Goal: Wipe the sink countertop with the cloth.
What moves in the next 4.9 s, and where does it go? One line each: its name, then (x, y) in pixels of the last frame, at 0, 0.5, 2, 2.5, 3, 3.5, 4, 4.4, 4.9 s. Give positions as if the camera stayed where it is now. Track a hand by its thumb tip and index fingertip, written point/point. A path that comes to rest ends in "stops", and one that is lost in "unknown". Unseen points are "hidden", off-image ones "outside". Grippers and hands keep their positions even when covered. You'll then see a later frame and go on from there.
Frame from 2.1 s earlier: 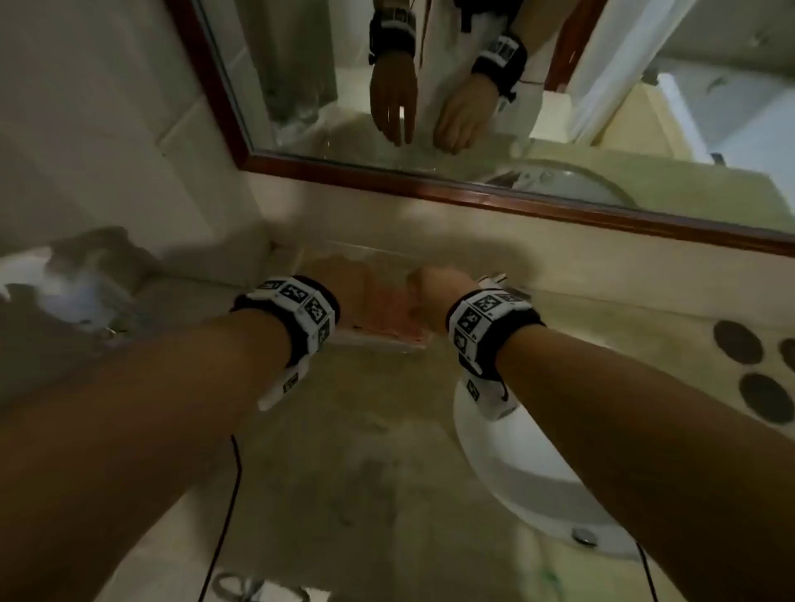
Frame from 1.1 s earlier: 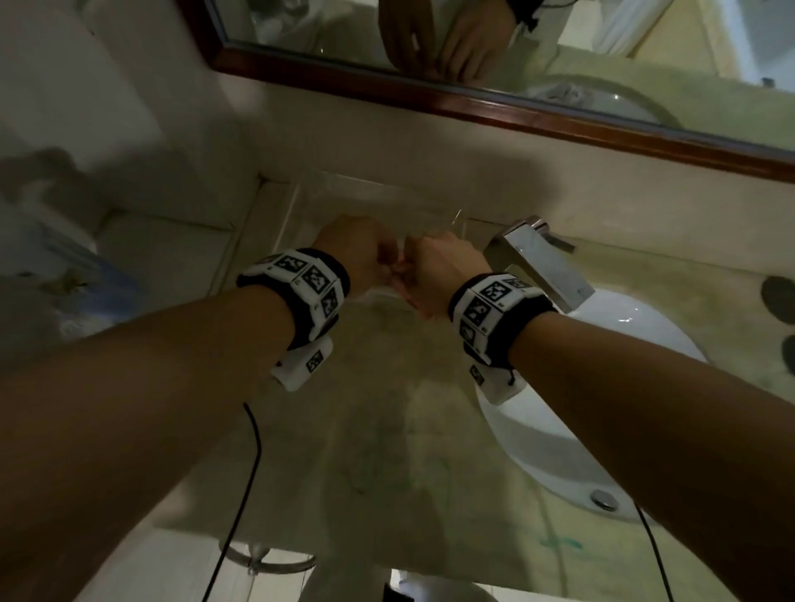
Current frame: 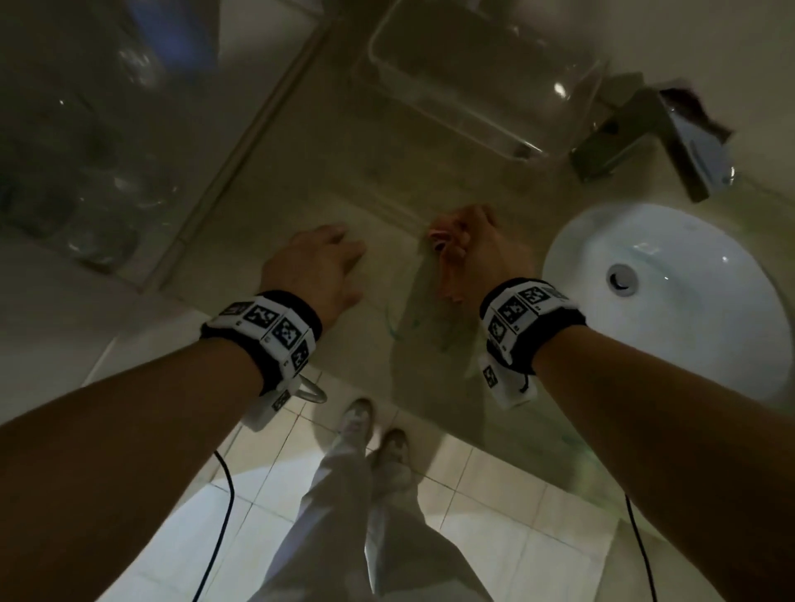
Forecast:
pink cloth: (447, 252) (377, 335) (451, 292) (452, 351) (496, 323) (453, 365) (504, 384) (531, 410) (544, 439)
left hand: (361, 289)/(360, 240) (362, 286)/(362, 237) (363, 289)/(360, 241) (417, 338)/(419, 289) (431, 361)/(440, 299) (434, 367)/(447, 311) (463, 384)/(478, 322) (506, 407)/(512, 350) (536, 421)/(544, 351)
right hand: (456, 247)/(454, 233) (372, 350)/(365, 332) (462, 303)/(451, 291) (464, 373)/(452, 356) (506, 331)/(494, 323) (456, 390)/(455, 378) (519, 404)/(507, 390) (550, 431)/(540, 418) (558, 471)/(557, 465)

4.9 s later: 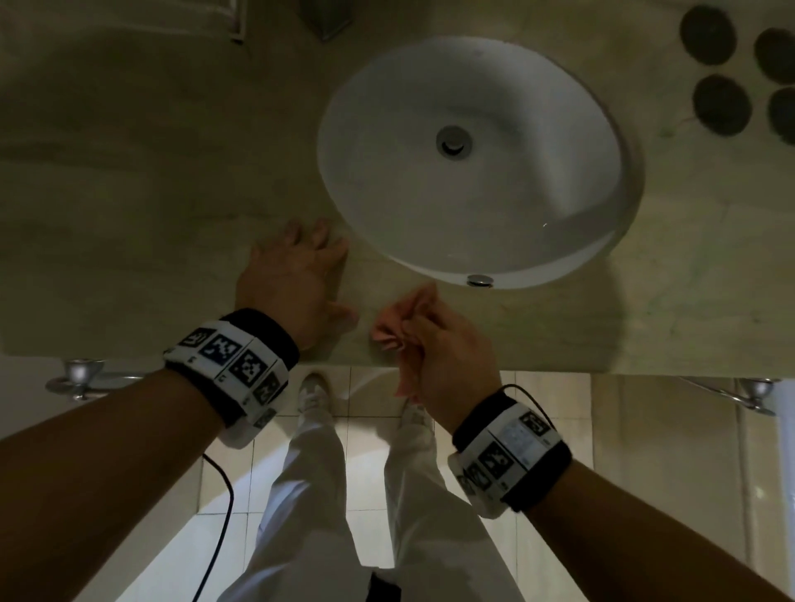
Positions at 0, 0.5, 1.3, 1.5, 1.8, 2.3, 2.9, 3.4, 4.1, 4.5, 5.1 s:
pink cloth: (400, 328) (475, 314) (572, 330) (594, 323) (694, 287) (715, 255) (711, 263) outside outside outside outside
left hand: (358, 312)/(347, 239) (418, 324)/(414, 265) (553, 329)/(549, 327) (555, 331)/(560, 325) (568, 340)/(579, 319) (644, 326)/(662, 253) (660, 289)/(692, 229) (705, 307)/(720, 242) (743, 348)/(745, 250) (746, 352)/(741, 251) (748, 350)/(747, 248)
right hand: (395, 350)/(400, 345) (476, 328)/(476, 328) (574, 349)/(569, 337) (603, 338)/(592, 332) (701, 294)/(691, 289) (727, 258)/(715, 244) (711, 272)/(697, 269) outside outside/(781, 270) outside outside

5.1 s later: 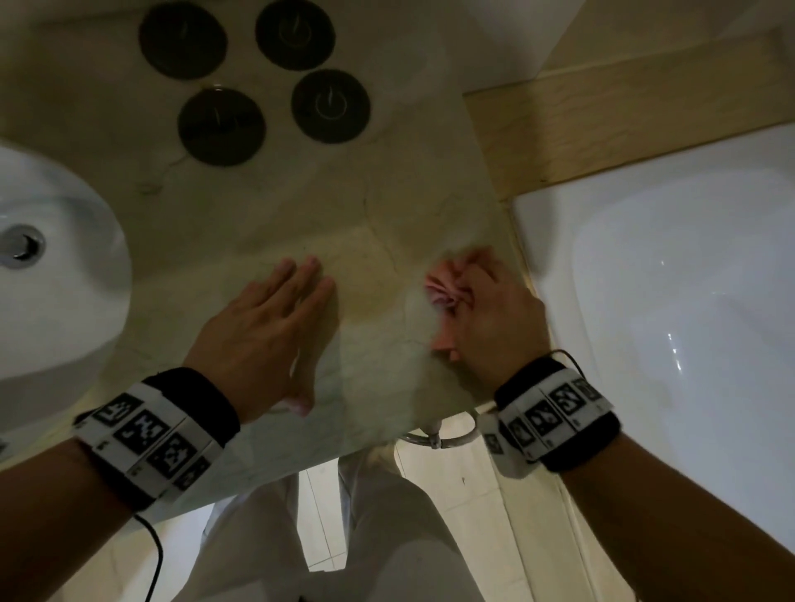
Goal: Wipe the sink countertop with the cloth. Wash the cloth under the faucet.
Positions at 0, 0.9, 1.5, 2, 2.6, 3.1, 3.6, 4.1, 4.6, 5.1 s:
pink cloth: (447, 290) (171, 359) outside outside outside outside outside outside outside outside
left hand: (299, 439)/(316, 289) (89, 384)/(103, 310) outside outside outside outside outside outside outside outside
right hand: (440, 315)/(452, 288) (165, 394)/(181, 351) outside outside outside outside outside outside outside outside

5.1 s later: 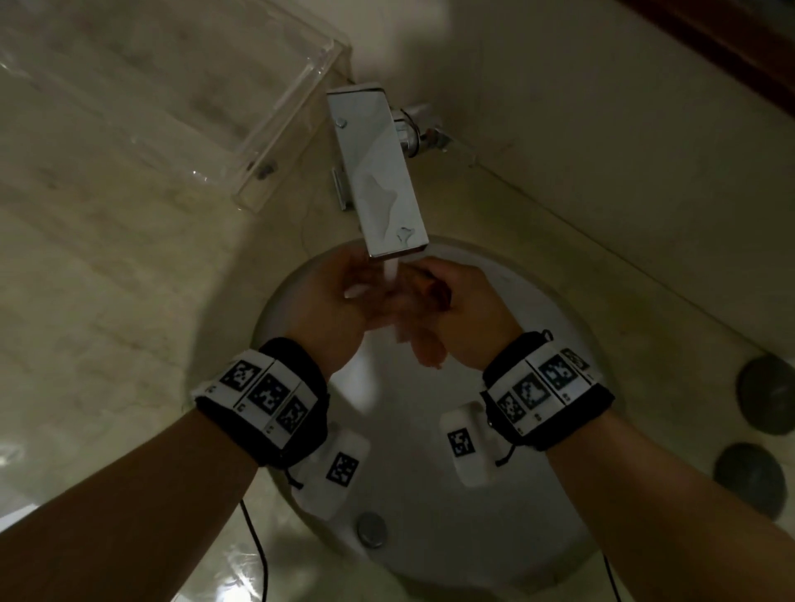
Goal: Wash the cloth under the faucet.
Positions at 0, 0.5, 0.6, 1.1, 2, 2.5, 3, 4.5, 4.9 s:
pink cloth: (412, 310) (416, 296) (415, 297) (393, 316) (399, 302) (411, 279) (400, 286) (401, 286) (396, 302)
left hand: (391, 288)/(396, 263) (391, 297)/(382, 299) (384, 294)/(378, 303) (404, 264)/(395, 286) (408, 278)/(402, 281) (408, 282)/(407, 267) (412, 303)/(415, 273) (371, 264)/(376, 266) (386, 266)/(388, 264)
right hand: (397, 302)/(392, 282) (430, 265)/(419, 263) (432, 265)/(422, 262) (398, 270)/(397, 275) (400, 276)/(402, 257) (424, 282)/(440, 247) (425, 275)/(418, 257) (441, 256)/(444, 254) (399, 261)/(408, 268)

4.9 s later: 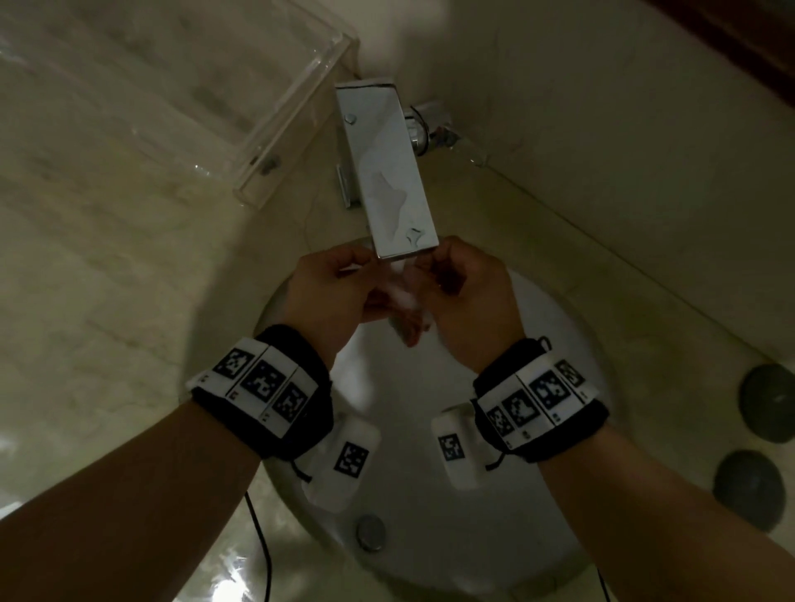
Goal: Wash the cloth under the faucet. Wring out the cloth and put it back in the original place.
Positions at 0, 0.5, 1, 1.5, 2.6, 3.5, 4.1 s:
pink cloth: (401, 304) (406, 292) (408, 290) (391, 287) (402, 295) (420, 296) (475, 345)
chrome faucet lever: (466, 146) (466, 146) (466, 146) (466, 146) (466, 146) (460, 160) (489, 177)
left hand: (392, 267)/(393, 264) (382, 276)/(386, 258) (407, 276)/(389, 272) (413, 262)/(387, 256) (387, 257)/(407, 259) (432, 290)/(429, 309) (489, 389)/(473, 355)
right hand: (406, 262)/(414, 269) (433, 274)/(421, 255) (434, 276)/(455, 254) (381, 310)/(404, 247) (417, 275)/(413, 260) (441, 261)/(464, 185) (497, 343)/(502, 308)

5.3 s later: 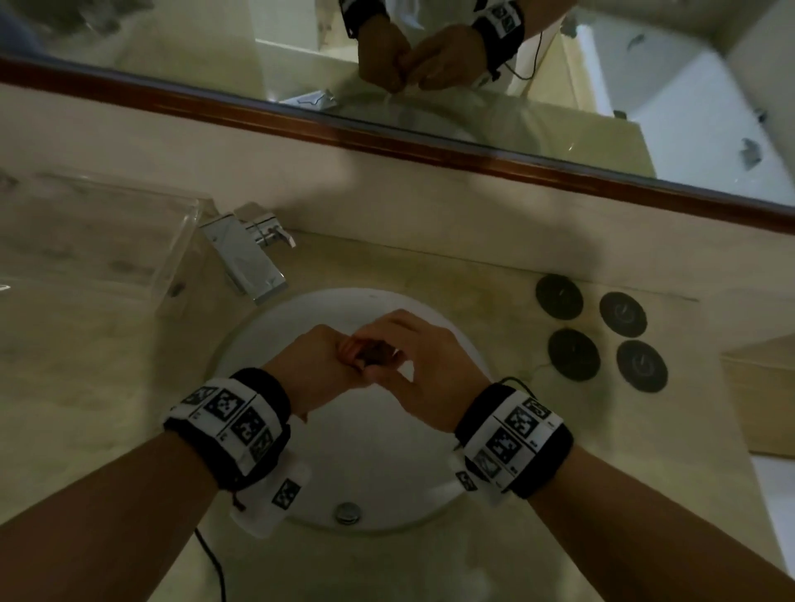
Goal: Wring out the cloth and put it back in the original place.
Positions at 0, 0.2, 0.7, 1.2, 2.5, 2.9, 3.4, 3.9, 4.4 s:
pink cloth: (370, 355) (377, 353) (373, 335) (364, 357) hidden (362, 363) (369, 314) hidden hidden
left hand: (374, 375)/(358, 388) (381, 377)/(376, 373) (374, 356)/(367, 371) (370, 386)/(359, 385) (354, 369)/(343, 364) (352, 362)/(357, 349) (368, 322)/(358, 318) (370, 331)/(366, 338) (385, 378)/(363, 362)
right hand: (368, 361)/(357, 332) (376, 346)/(369, 340) (398, 382)/(352, 325) (373, 345)/(370, 332) (351, 419)/(379, 399) (352, 393)/(373, 397) (366, 316)/(372, 334) (375, 331)/(343, 290) (369, 297)/(364, 288)

